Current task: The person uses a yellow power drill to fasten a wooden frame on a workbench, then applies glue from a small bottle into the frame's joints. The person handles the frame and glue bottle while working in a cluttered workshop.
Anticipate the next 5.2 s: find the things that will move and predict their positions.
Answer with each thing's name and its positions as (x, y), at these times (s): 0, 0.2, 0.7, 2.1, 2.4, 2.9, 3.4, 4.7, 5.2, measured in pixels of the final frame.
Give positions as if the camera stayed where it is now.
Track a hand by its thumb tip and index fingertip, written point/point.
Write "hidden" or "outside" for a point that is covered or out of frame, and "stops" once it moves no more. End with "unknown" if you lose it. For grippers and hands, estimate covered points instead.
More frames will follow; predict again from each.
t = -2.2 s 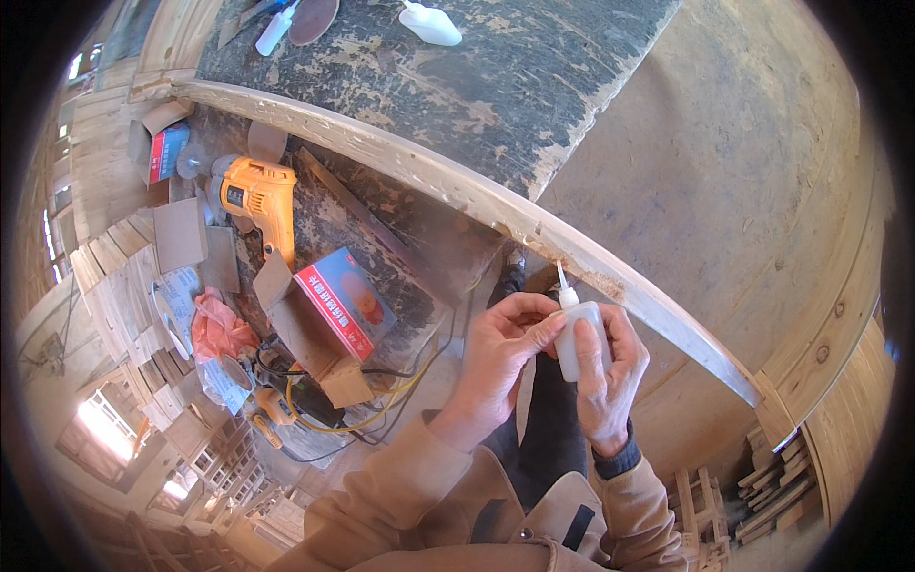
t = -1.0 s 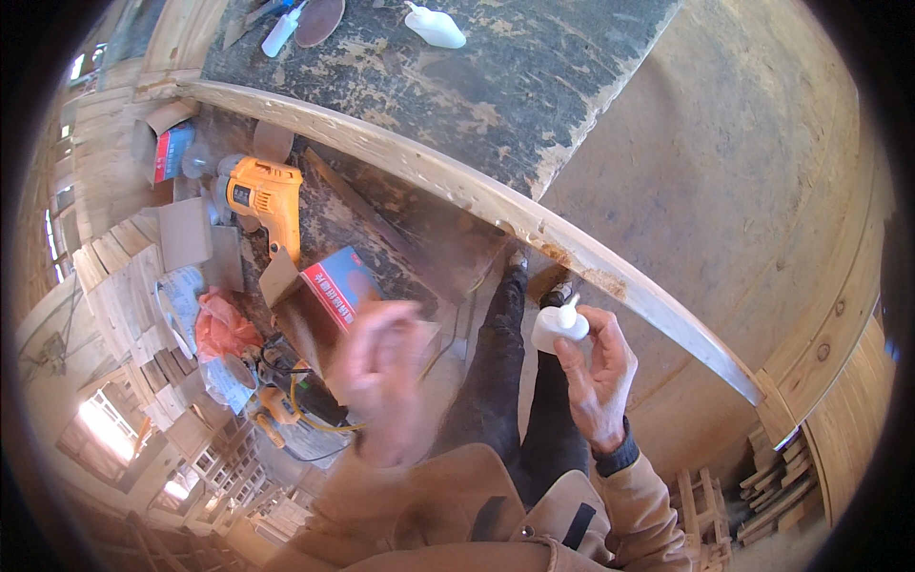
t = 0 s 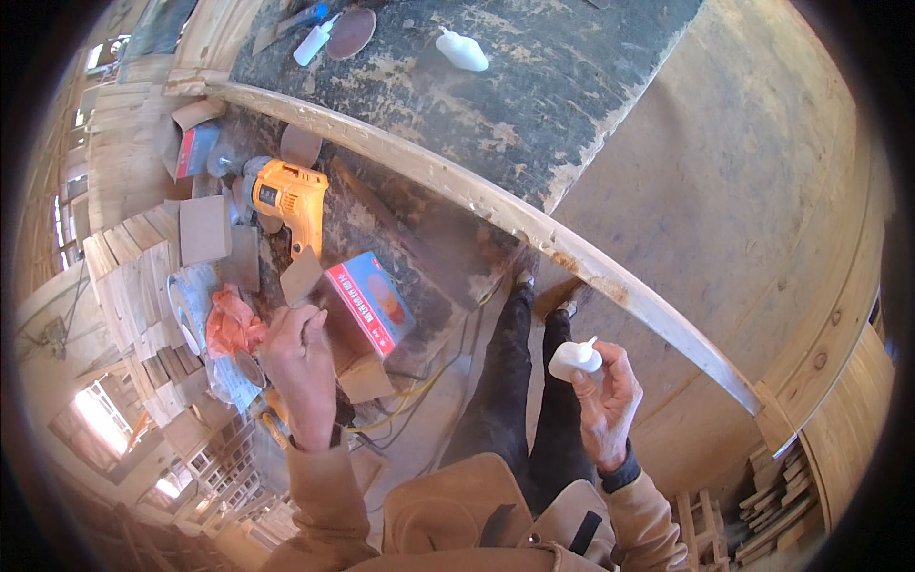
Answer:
small white glue bottle with nozzle: (575, 360) (573, 358) (576, 361) (573, 357) (570, 357) (568, 354) (567, 352) (560, 323) (561, 320)
left hand: (323, 318)/(321, 318) (452, 298)/(454, 291) (536, 256)/(536, 244) (551, 232)/(528, 230) (553, 233)/(524, 227) (546, 222)/(534, 227) (557, 226)/(545, 226) (528, 233)/(531, 240) (518, 250)/(533, 261)
right hand: (574, 369)/(582, 353) (574, 367)/(582, 353) (577, 368)/(583, 354) (573, 365)/(581, 352) (570, 366)/(578, 352) (568, 363)/(576, 350) (564, 362)/(575, 347) (565, 320)/(563, 312) (566, 308)/(564, 307)

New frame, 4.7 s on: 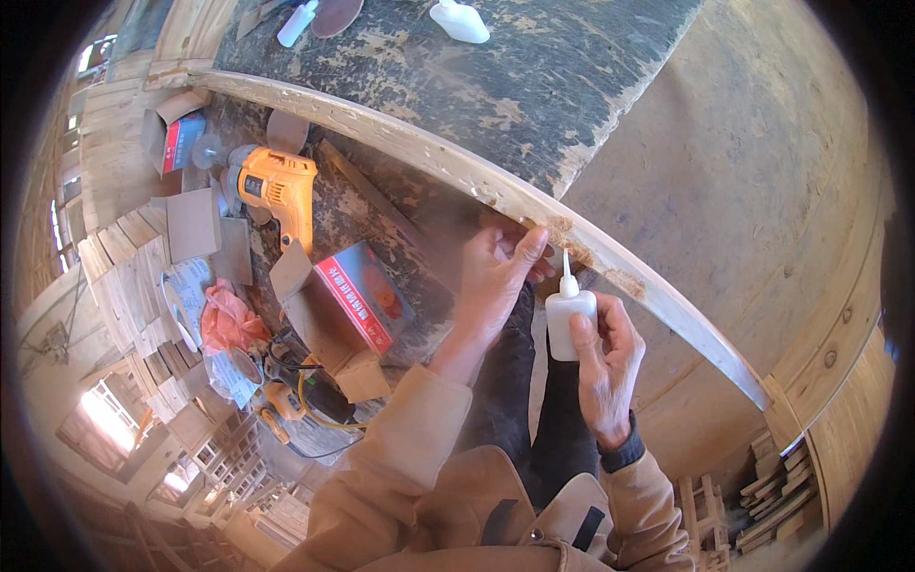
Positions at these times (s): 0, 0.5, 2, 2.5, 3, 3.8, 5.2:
small white glue bottle with nozzle: (570, 319) (573, 316) (586, 306) (583, 304) (584, 304) (580, 325) (582, 347)
left hand: (536, 220)/(538, 227) (526, 238)/(541, 250) (523, 236)/(534, 243) (525, 235)/(534, 241) (525, 237)/(535, 242) (366, 327)/(362, 325) (518, 239)/(518, 240)
right hand: (577, 315)/(574, 306) (579, 303)/(575, 301) (594, 293)/(588, 290) (591, 289)/(583, 289) (592, 289)/(585, 290) (583, 333)/(588, 316) (578, 357)/(590, 337)

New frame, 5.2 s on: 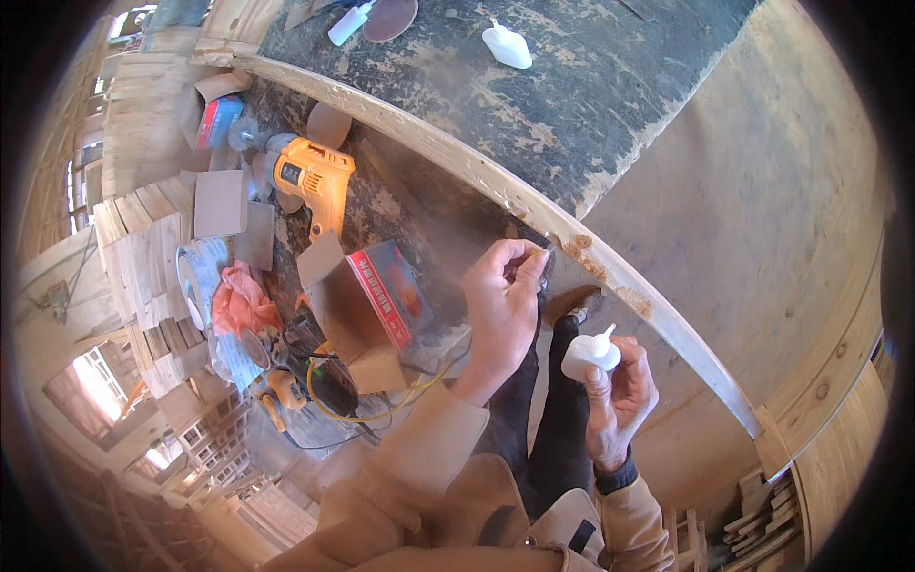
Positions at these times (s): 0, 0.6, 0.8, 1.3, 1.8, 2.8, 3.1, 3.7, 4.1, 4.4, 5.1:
small white glue bottle with nozzle: (590, 356) (593, 353) (592, 351) (589, 346) (587, 336) (586, 327) (579, 321) (573, 316) stops
left hand: (541, 252)/(540, 254) (556, 240)/(551, 249) (557, 237)/(552, 249) (560, 239)/(548, 254) (554, 231)/(550, 250) (563, 242)/(556, 248) (552, 231)/(551, 250) (510, 233)/(536, 267) (513, 237)/(534, 269) stops
right hand: (586, 365)/(598, 348) (589, 361)/(601, 347) (589, 359)/(600, 344) (588, 353)/(599, 337) (585, 343)/(595, 328) (587, 334)/(596, 319) (581, 323)/(588, 310) (574, 305)/(575, 302) stops

